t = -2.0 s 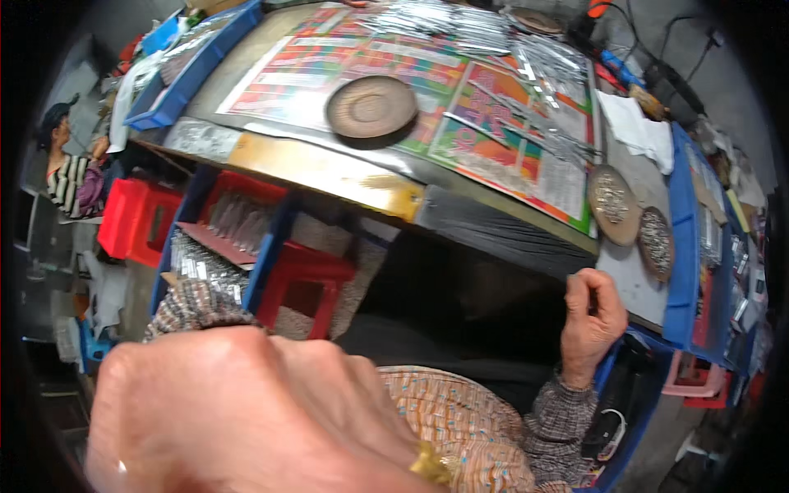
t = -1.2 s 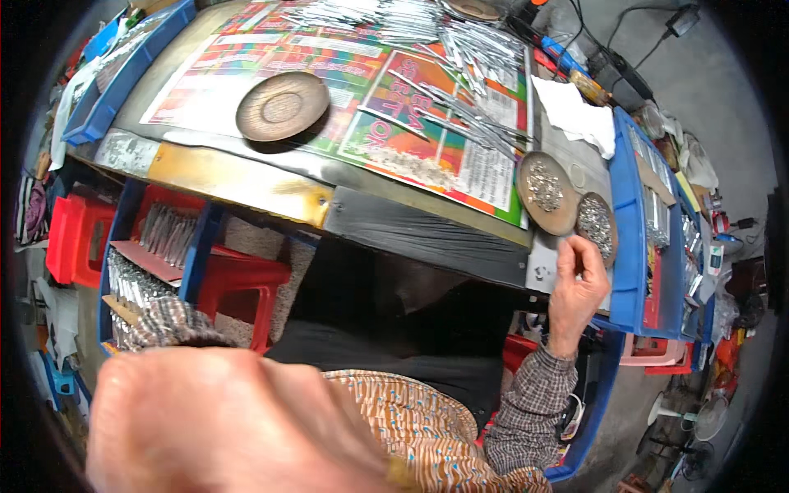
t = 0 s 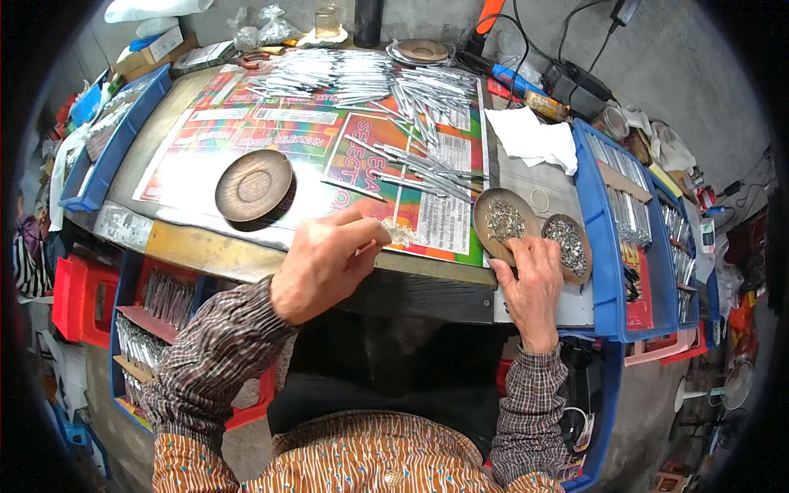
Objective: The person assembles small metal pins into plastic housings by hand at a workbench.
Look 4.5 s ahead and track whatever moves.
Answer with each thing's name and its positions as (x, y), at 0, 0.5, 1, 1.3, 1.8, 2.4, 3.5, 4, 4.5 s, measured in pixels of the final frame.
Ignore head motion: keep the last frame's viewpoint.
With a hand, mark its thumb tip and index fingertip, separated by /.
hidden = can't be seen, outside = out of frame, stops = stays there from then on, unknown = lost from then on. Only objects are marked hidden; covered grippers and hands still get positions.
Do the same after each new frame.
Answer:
slim silver metal rod: (353, 189) (353, 189) (378, 189) (384, 208) (378, 265) (393, 288) (436, 333) stops
left hand: (375, 246)/(385, 239) (368, 203)/(361, 193) (361, 195)/(364, 189) (366, 218)/(377, 206) (368, 277)/(382, 260) (384, 298)/(390, 282) (434, 340)/(439, 321) stops
right hand: (495, 263)/(511, 243) (499, 268)/(511, 254) (503, 268)/(513, 261) (505, 266)/(514, 260) (516, 258)/(520, 253) (503, 263)/(511, 262) (445, 327)/(451, 323) (445, 326)/(454, 323) (441, 326)/(441, 310)

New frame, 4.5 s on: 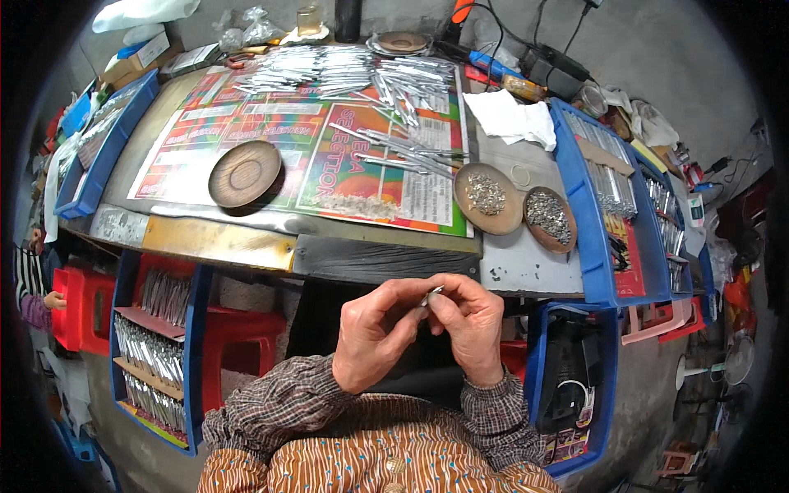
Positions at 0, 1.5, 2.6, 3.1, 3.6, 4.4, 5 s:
slim silver metal rod: (428, 298) (415, 272) (426, 291) (424, 296) (427, 298) (425, 297) (421, 293)
left hand: (426, 311)/(433, 288) (393, 284)/(410, 272) (417, 305)/(427, 287) (418, 308)/(426, 289) (419, 308)/(427, 293) (414, 310)/(423, 298) (412, 307)/(421, 291)
right hand: (430, 297)/(429, 281) (522, 236)/(528, 222) (453, 292)/(460, 284) (429, 303)/(436, 293) (430, 302)/(438, 293) (430, 301)/(441, 291) (422, 304)/(445, 265)

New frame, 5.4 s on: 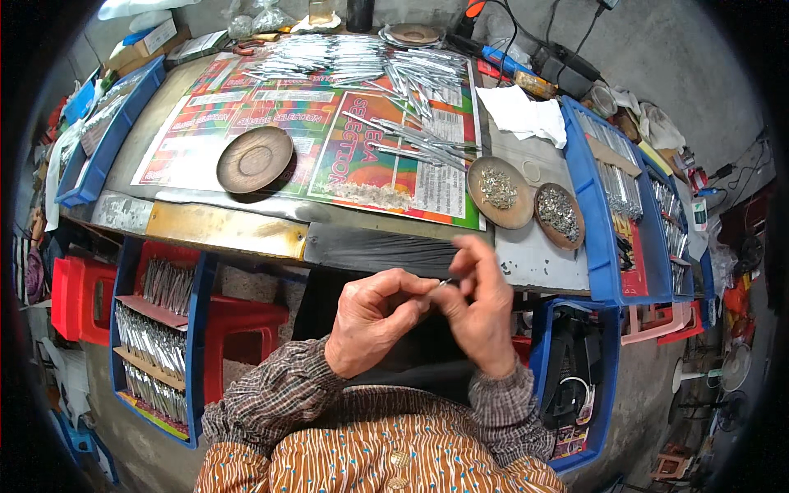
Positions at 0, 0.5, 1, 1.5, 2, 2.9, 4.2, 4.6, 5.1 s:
slim silver metal rod: (439, 285) (363, 254) (401, 265) (443, 278) (441, 277) (283, 151) (260, 158) stops
slim silver metal rod: (403, 153) (403, 153) (403, 153) (403, 153) (403, 153) (403, 153) (403, 153) (403, 153) (428, 158)
left hand: (418, 304)/(430, 291) (339, 271)/(360, 256) (432, 267)/(448, 251) (422, 284)/(428, 277) (423, 292)/(432, 277) (274, 152)/(276, 146) (360, 179)/(365, 172) (398, 162)/(403, 159) (407, 162)/(406, 156)
right hand: (432, 283)/(459, 242) (474, 256)/(482, 243) (476, 250)/(480, 245) (437, 284)/(451, 275) (437, 276)/(447, 284) (472, 254)/(481, 256) (491, 230)/(506, 210) (494, 232)/(504, 221) (496, 232)/(503, 223)

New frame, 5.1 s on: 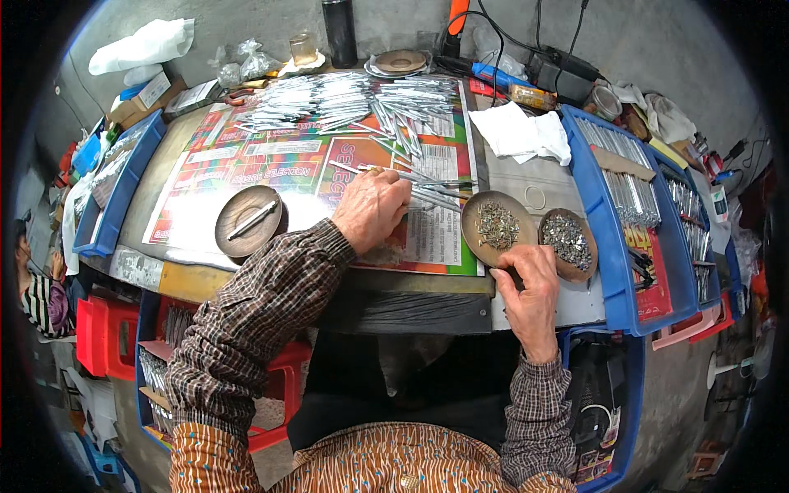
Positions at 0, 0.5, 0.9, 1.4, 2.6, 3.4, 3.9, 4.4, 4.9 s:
slim silver metal rod: (418, 201) (415, 224) (412, 312) (419, 340) (431, 342) (437, 312) (422, 321) (435, 334) (429, 348)
left hand: (401, 205)/(399, 199) (402, 231)/(403, 223) (414, 317)/(420, 298) (411, 342)/(423, 323) (423, 347)/(434, 328) (413, 322)/(432, 309) (417, 323)/(429, 308) (419, 341)/(432, 327) (419, 354)/(429, 337)
right hand: (498, 271)/(504, 261) (502, 283)/(507, 279) (455, 321)/(455, 313) (438, 336)/(442, 328) (441, 332)/(439, 318) (547, 267)/(557, 251) (552, 265)/(557, 261) (471, 328)/(474, 322) (435, 348)/(442, 340)

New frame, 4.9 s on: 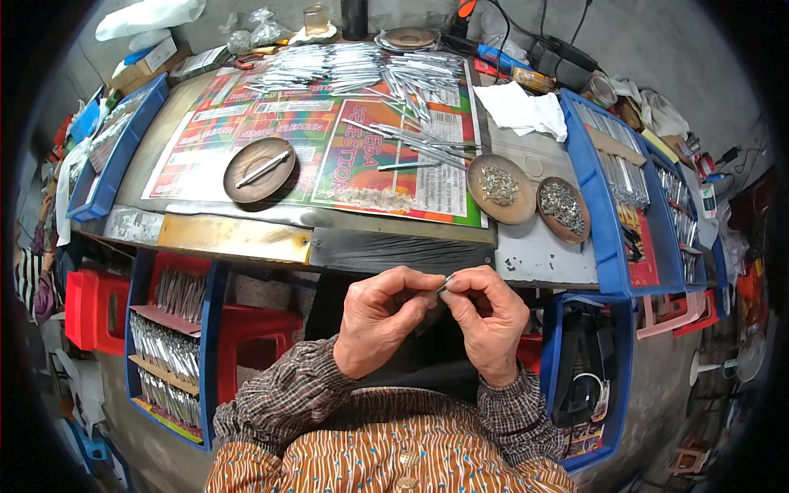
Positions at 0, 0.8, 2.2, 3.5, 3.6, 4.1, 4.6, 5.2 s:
slim silver metal rod: (441, 287) (439, 292) (433, 283) hidden hidden (439, 279) (436, 278) (279, 164)
left hand: (428, 299)/(438, 281) (422, 299)/(431, 289) (423, 296)/(432, 284) (422, 266)/(441, 251) (425, 263)/(440, 250) (420, 288)/(430, 276) (422, 295)/(428, 280) (277, 170)/(278, 166)
right hand: (443, 292)/(451, 284) (449, 291)/(468, 279) (449, 272)/(477, 232) (466, 258)/(478, 247) (467, 261)/(477, 252) (435, 284)/(448, 281) (433, 277)/(444, 285) (459, 263)/(469, 265)

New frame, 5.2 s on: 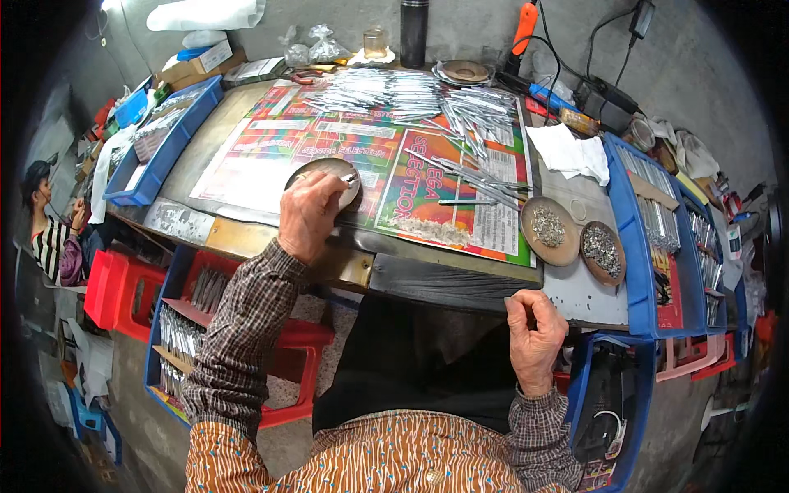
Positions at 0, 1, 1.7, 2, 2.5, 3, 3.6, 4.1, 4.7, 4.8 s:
slim silver metal rod: (469, 202) (469, 202) (469, 202) (469, 202) (487, 202) (498, 230) (495, 309) stops
left hand: (339, 190)/(342, 187) (364, 196)/(372, 192) (427, 225)/(431, 220) (448, 211)/(449, 206) (474, 201)/(474, 196) (483, 233)/(482, 226) (488, 313)/(495, 301) (487, 316)/(494, 304) stops
right hand: (508, 298)/(517, 300) (540, 266)/(554, 244) (540, 266)/(551, 249) (543, 268)/(551, 258) (546, 268)/(552, 262) (545, 288)/(551, 285) (502, 312)/(506, 305) (502, 313)/(508, 307) (498, 312)/(501, 308) (499, 311)/(500, 308)

